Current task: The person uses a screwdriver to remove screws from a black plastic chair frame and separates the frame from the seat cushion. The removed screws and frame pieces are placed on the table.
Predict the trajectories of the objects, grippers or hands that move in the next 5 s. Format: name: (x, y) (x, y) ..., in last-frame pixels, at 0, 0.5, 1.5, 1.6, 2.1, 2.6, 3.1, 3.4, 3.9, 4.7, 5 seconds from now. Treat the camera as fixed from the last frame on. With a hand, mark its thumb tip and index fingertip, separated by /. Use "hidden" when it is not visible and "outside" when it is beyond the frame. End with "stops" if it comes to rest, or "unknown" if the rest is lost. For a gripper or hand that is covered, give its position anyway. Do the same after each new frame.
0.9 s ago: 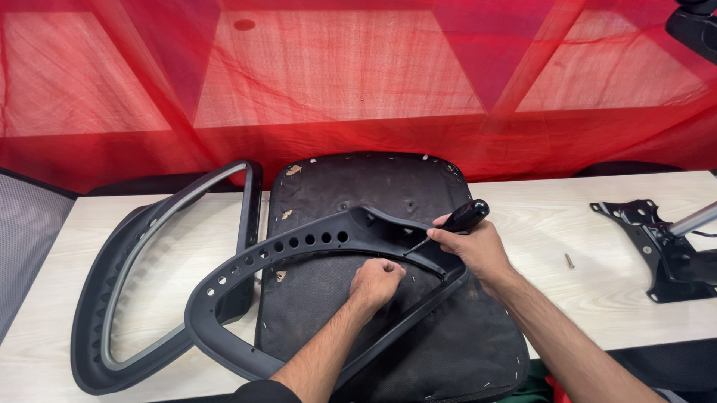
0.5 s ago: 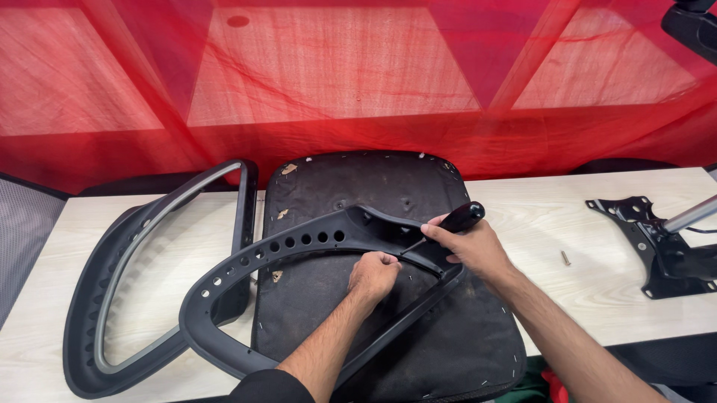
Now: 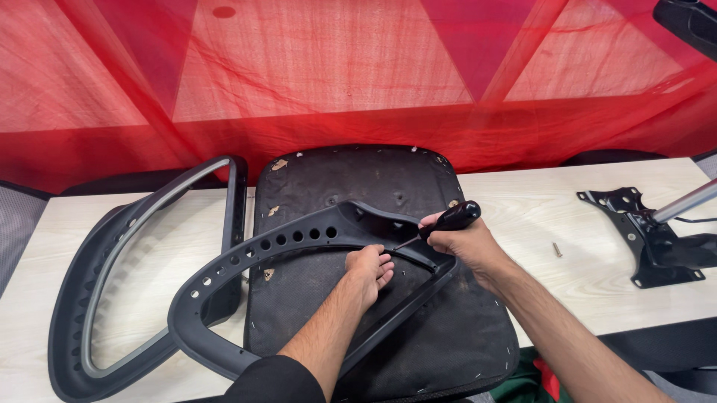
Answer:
black-handled screwdriver: (444, 224) (434, 226) (444, 227) (442, 231) (443, 231) (445, 227) (442, 230) (444, 229) (453, 229) (467, 231) (471, 233)
left hand: (380, 247)/(383, 252) (365, 245)/(370, 260) (362, 247)/(362, 252) (362, 248)/(362, 252) (360, 252)/(361, 255) (362, 251)/(363, 253) (360, 254)/(365, 254) (362, 256)/(368, 261) (398, 256)/(390, 252) (386, 264)/(380, 274) (339, 261)/(334, 259)
right hand: (430, 240)/(424, 228) (423, 239)/(419, 229) (427, 241)/(426, 229) (425, 245)/(421, 232) (424, 249)/(421, 236) (424, 245)/(421, 233) (422, 244)/(419, 233) (426, 249)/(421, 236) (436, 246)/(430, 234) (451, 230)/(447, 237) (454, 224)/(457, 236)

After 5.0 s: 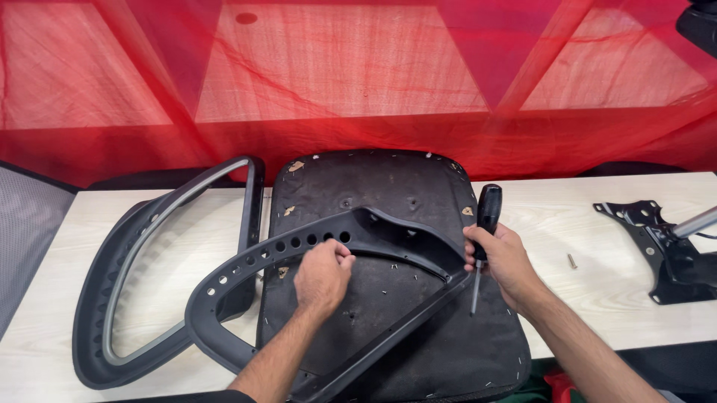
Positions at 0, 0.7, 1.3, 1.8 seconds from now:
black-handled screwdriver: (484, 237) (480, 307) (492, 245) (512, 247)
black plastic armrest frame with holes: (320, 236) (327, 236) (376, 110) (356, 205)
left hand: (351, 260)/(346, 259) (273, 276)/(274, 250) (307, 145)/(297, 120) (356, 213)/(369, 204)
right hand: (467, 228)/(470, 240) (449, 296)/(461, 309) (476, 220)/(485, 231) (498, 225)/(499, 239)

